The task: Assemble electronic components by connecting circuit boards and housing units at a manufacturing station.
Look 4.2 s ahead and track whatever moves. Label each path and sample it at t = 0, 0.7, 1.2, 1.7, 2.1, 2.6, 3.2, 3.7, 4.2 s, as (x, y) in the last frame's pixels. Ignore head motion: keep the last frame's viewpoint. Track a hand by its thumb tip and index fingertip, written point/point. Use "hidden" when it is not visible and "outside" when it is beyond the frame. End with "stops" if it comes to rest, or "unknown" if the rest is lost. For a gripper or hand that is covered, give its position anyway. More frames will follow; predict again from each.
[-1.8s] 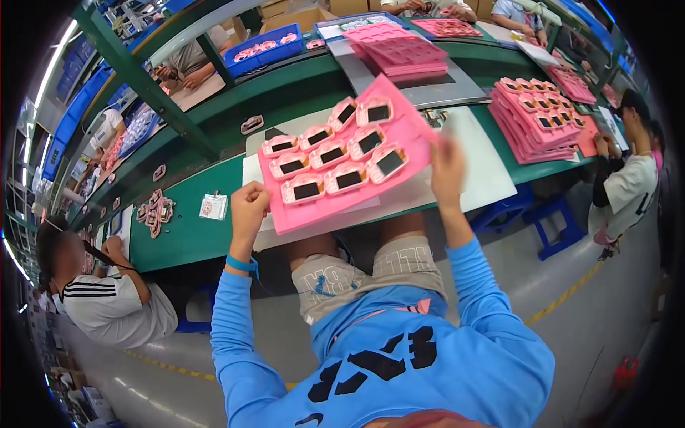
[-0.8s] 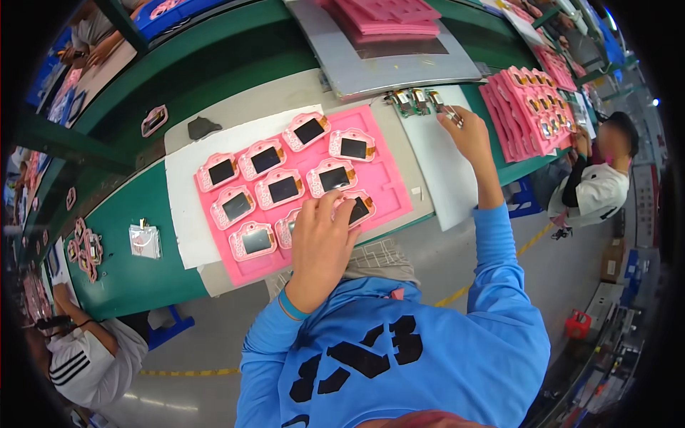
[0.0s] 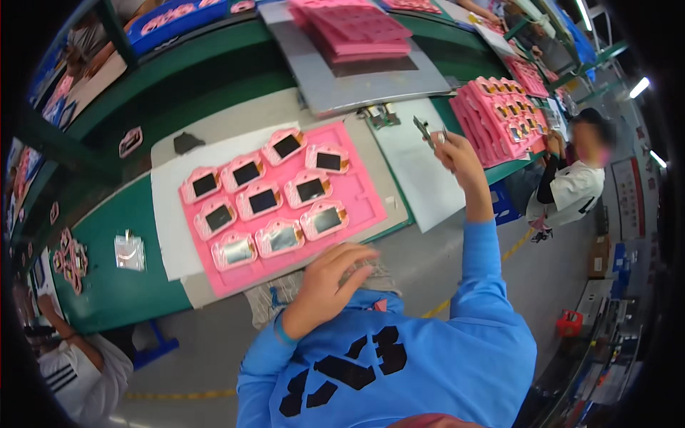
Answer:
green circuit board with battery: (423, 129) (335, 265) (323, 293) (339, 264) (333, 202) stops
metal tweezers: (443, 136) (372, 274) (364, 272) (374, 252) (378, 246) (360, 248) stops
left hand: (367, 275)/(374, 255) (314, 260)/(335, 239) (334, 293)/(344, 286) (348, 277)/(349, 275) (338, 216)/(325, 205) (331, 218)/(318, 205) (328, 220)/(320, 204) (330, 219)/(323, 205) (334, 218)/(327, 205)
right hand: (434, 139)/(428, 142) (347, 277)/(355, 259) (337, 282)/(338, 273) (353, 266)/(347, 268) (373, 239)/(361, 249) (351, 235)/(347, 251) (348, 233)/(345, 251) unknown

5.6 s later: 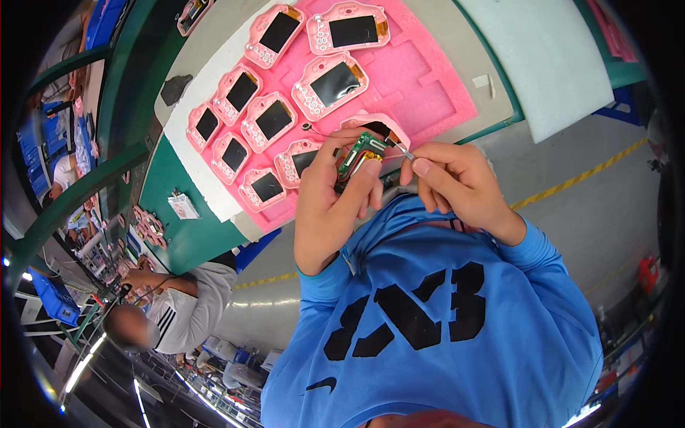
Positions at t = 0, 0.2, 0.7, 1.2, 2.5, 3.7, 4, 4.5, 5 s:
green circuit board with battery: (362, 157) (366, 159) (369, 160) (370, 163) (374, 164) (378, 168) (392, 168) (401, 153) (392, 138)
metal tweezers: (418, 164) (416, 164) (418, 166) (422, 167) (425, 168) (448, 169) (466, 184) (424, 148) (409, 140)
left hand: (374, 164)/(375, 142) (377, 168)/(378, 147) (382, 169)/(382, 152) (385, 171)/(384, 158) (388, 174)/(384, 151) (370, 155)/(389, 153) (368, 136)/(399, 121) (371, 138)/(391, 104) (361, 157)/(352, 105)
right hand: (417, 164)/(407, 185) (417, 170)/(406, 182) (421, 172)/(412, 178) (422, 175)/(414, 176) (424, 175)/(416, 170) (450, 185)/(437, 172) (452, 181)/(435, 152) (409, 171)/(383, 138) (415, 148)/(390, 120)

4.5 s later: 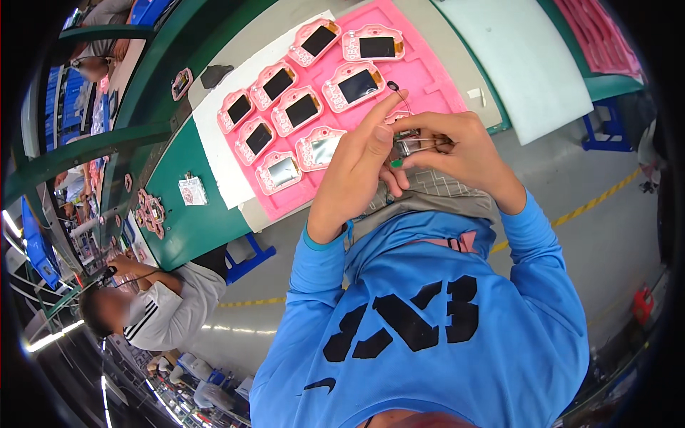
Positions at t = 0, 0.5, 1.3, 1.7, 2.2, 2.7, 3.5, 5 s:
green circuit board with battery: (407, 144) (403, 133) (408, 130) (431, 111) (413, 111) (399, 118) (395, 125) (388, 138)
metal tweezers: (426, 143) (414, 136) (413, 135) (451, 112) (444, 115) (432, 119) (427, 122) (402, 143)
left hand: (385, 120)/(401, 106) (372, 150)/(371, 99) (382, 149)/(381, 99) (384, 154)/(388, 112) (375, 162)/(381, 130) (364, 171)/(379, 144) (361, 170)/(383, 145) (374, 158)/(373, 108)
right hand: (412, 165)/(393, 131) (418, 144)/(399, 118) (421, 139)/(405, 116) (436, 129)/(418, 100) (426, 126)/(407, 99) (420, 131)/(400, 107) (414, 133)/(399, 112) (408, 144)/(394, 121)

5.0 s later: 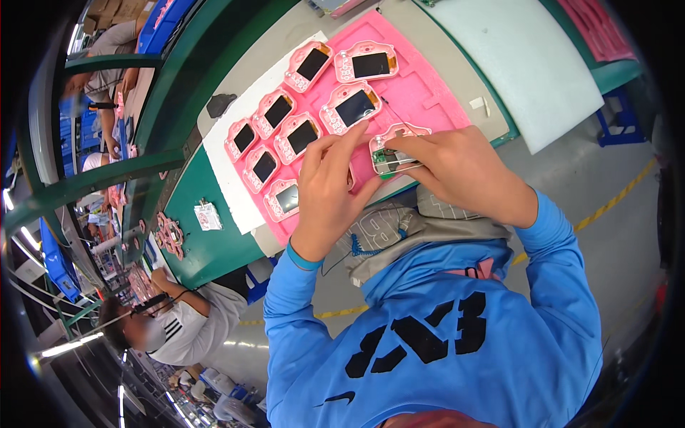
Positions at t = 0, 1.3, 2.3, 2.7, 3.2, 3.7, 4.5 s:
pink housing with screen: (398, 149) (383, 158) (306, 98) (226, 60) (189, 98) stops
pink housing with screen: (320, 171) (320, 171) (320, 171) (320, 171) (333, 170) (378, 138) (386, 148)
green circuit board with battery: (393, 159) (364, 169) (303, 99) (226, 60) (189, 98) stops
green circuit board with battery: outside outside outside outside outside (510, 25) (378, 252)
metal tweezers: (406, 164) (418, 147) (453, 102) (470, 115) outside (544, 35) (430, 218)
left hand: (379, 181)/(372, 131) (395, 168)/(378, 128) (311, 127)/(288, 86) (228, 70)/(218, 64) (335, 204)/(331, 185) (384, 163)/(386, 151) (403, 244)/(410, 240)
right hand: (412, 164)/(395, 141) (426, 148)/(405, 131) (448, 109)/(433, 95) (476, 115)/(458, 100) outside (530, 46)/(527, 38) (405, 236)/(402, 227)

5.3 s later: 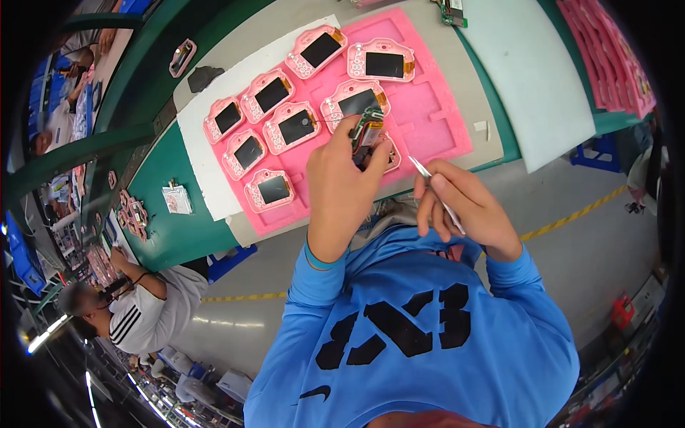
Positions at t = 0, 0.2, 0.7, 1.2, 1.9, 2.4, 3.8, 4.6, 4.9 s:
pink housing with screen: (389, 156) (389, 156) (389, 156) (389, 156) (376, 161) (381, 163) (405, 156) (380, 156) (378, 155)
green circuit board with battery: (367, 131) (358, 133) (356, 134) (354, 134) (361, 177) (363, 179) (402, 169) (391, 183) (367, 180)
metal tweezers: (437, 194) (411, 179) (404, 176) (399, 171) (400, 185) (401, 187) (416, 178) (412, 149) (410, 151)
left hand: (387, 145)/(365, 125) (380, 145)/(361, 125) (378, 145)/(357, 127) (374, 146)/(359, 126) (372, 184)/(377, 174) (377, 182)/(381, 176) (397, 162)/(397, 167) (355, 174)/(336, 137) (375, 164)/(367, 121)
right hand: (434, 174)/(421, 195) (412, 167)/(405, 190) (404, 166)/(399, 190) (400, 173)/(401, 202) (401, 195)/(401, 208) (405, 197)/(404, 201) (426, 191)/(417, 203) (407, 163)/(392, 133) (416, 159)/(392, 134)

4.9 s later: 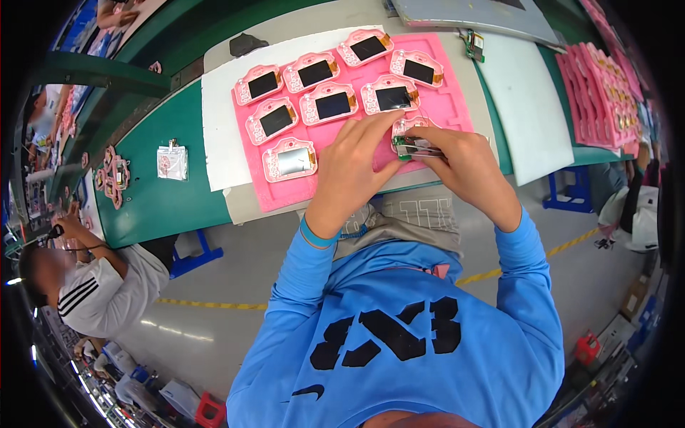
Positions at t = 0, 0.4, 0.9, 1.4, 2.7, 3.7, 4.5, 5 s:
pink housing with screen: (414, 136) (412, 146) (415, 148) outside (188, 48) stops
pink housing with screen: (290, 160) (290, 160) (290, 160) (290, 160) (362, 156) (369, 159) stops
green circuit board with battery: (413, 147) (410, 149) (414, 149) outside (188, 48) stops
green circuit board with battery: (474, 45) (474, 45) (474, 45) (474, 45) (466, 68) (411, 218) (391, 217) (366, 146)
metal tweezers: (426, 151) (430, 155) (447, 146) (463, 139) (497, 52) hidden (425, 194) (426, 184)
left hand: (392, 159)/(399, 115) (404, 167)/(401, 122) (400, 166)/(397, 125) (230, 20)/(222, 4) (360, 178)/(365, 168) (418, 230)/(428, 216) (399, 232)/(394, 234) (384, 153)/(368, 147)
right hand: (429, 159)/(414, 133) (430, 160)/(419, 138) (456, 146)/(473, 141) (446, 157)/(453, 145) (479, 55)/(483, 49) (425, 216)/(433, 205) (400, 217)/(403, 216) (425, 183)/(408, 205)

